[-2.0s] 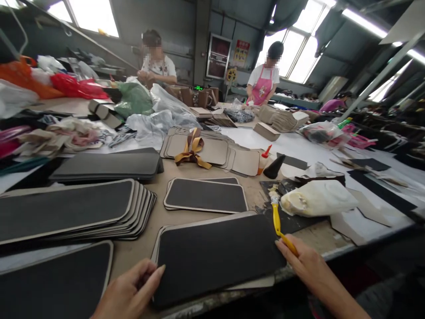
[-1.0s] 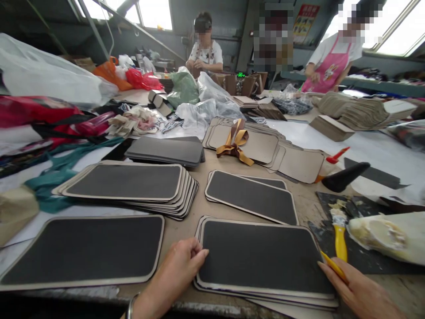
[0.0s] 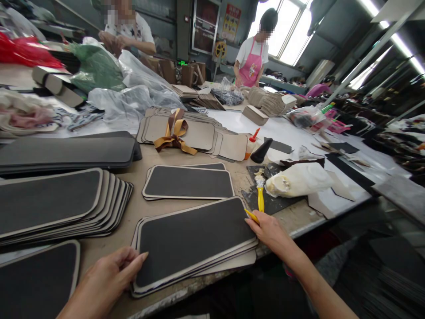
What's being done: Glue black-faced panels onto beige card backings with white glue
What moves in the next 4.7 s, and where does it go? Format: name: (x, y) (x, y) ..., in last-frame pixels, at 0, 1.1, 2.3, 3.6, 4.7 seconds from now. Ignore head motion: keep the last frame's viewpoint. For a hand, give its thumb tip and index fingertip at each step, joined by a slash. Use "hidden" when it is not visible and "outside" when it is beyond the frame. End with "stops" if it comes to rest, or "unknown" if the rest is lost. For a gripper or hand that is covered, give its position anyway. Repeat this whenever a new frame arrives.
yellow-handled glue brush: (253, 217) (254, 217) (253, 217) (273, 227) (280, 262)
black panel: (195, 240) (205, 234) (195, 238) (200, 231) (191, 238)
left hand: (148, 254)/(132, 275) (140, 255)/(131, 269) (137, 262)/(161, 243) (157, 285)/(162, 244) (159, 280)/(162, 244)
right hand: (248, 218)/(251, 223) (247, 222)/(252, 223) (252, 218)/(255, 223) (256, 223)/(255, 227) (257, 226)/(258, 233)

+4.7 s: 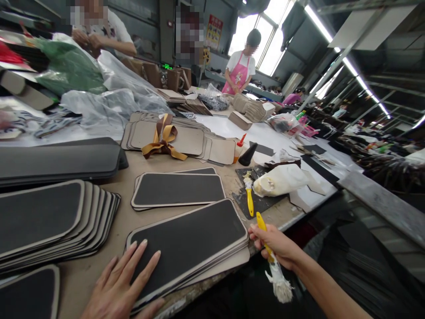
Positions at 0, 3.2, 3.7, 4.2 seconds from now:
yellow-handled glue brush: (271, 257) (63, 287) (58, 305) (150, 239)
black panel: (187, 245) outside hidden hidden
right hand: (249, 226)/(251, 233) outside outside (135, 217)/(148, 240)

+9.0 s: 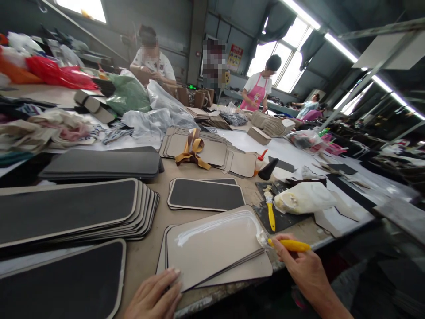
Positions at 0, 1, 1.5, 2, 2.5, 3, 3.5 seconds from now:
yellow-handled glue brush: (284, 244) (221, 290) (271, 250) (276, 247) (244, 238) (207, 228) (279, 231)
right hand: (275, 240)/(275, 242) (206, 294)/(198, 291) (260, 245)/(261, 245) (264, 242)/(264, 241) (230, 237)/(234, 237) (206, 221)/(207, 225) (270, 223)/(273, 226)

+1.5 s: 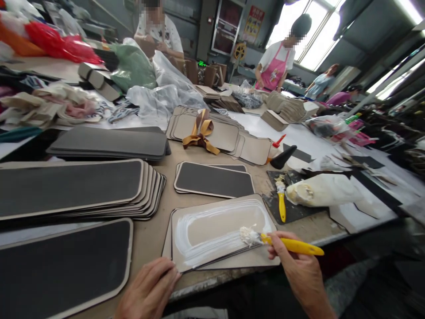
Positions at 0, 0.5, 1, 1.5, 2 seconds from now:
yellow-handled glue brush: (282, 243) (289, 241) (253, 228) (214, 215) (293, 224)
right hand: (270, 237)/(271, 236) (275, 235)/(274, 233) (238, 226)/(241, 226) (213, 209)/(214, 212) (283, 216)/(284, 218)

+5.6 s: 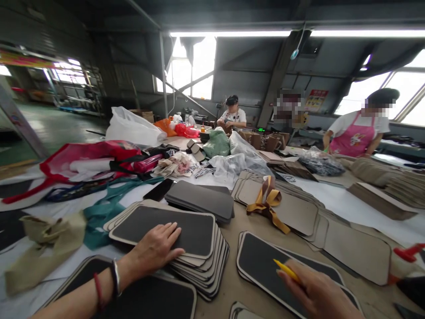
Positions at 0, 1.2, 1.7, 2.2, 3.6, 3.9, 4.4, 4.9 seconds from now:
yellow-handled glue brush: hidden (254, 197) (252, 234) (256, 251) hidden outside hidden outside
black panel: (201, 198) (201, 187) (201, 217) (219, 234) (274, 271) outside outside outside
left hand: (181, 250)/(181, 231) (184, 238)/(187, 226) (242, 241)/(247, 243) (250, 259)/(249, 263) (272, 287)/(263, 284) (259, 308)/(255, 285) unknown

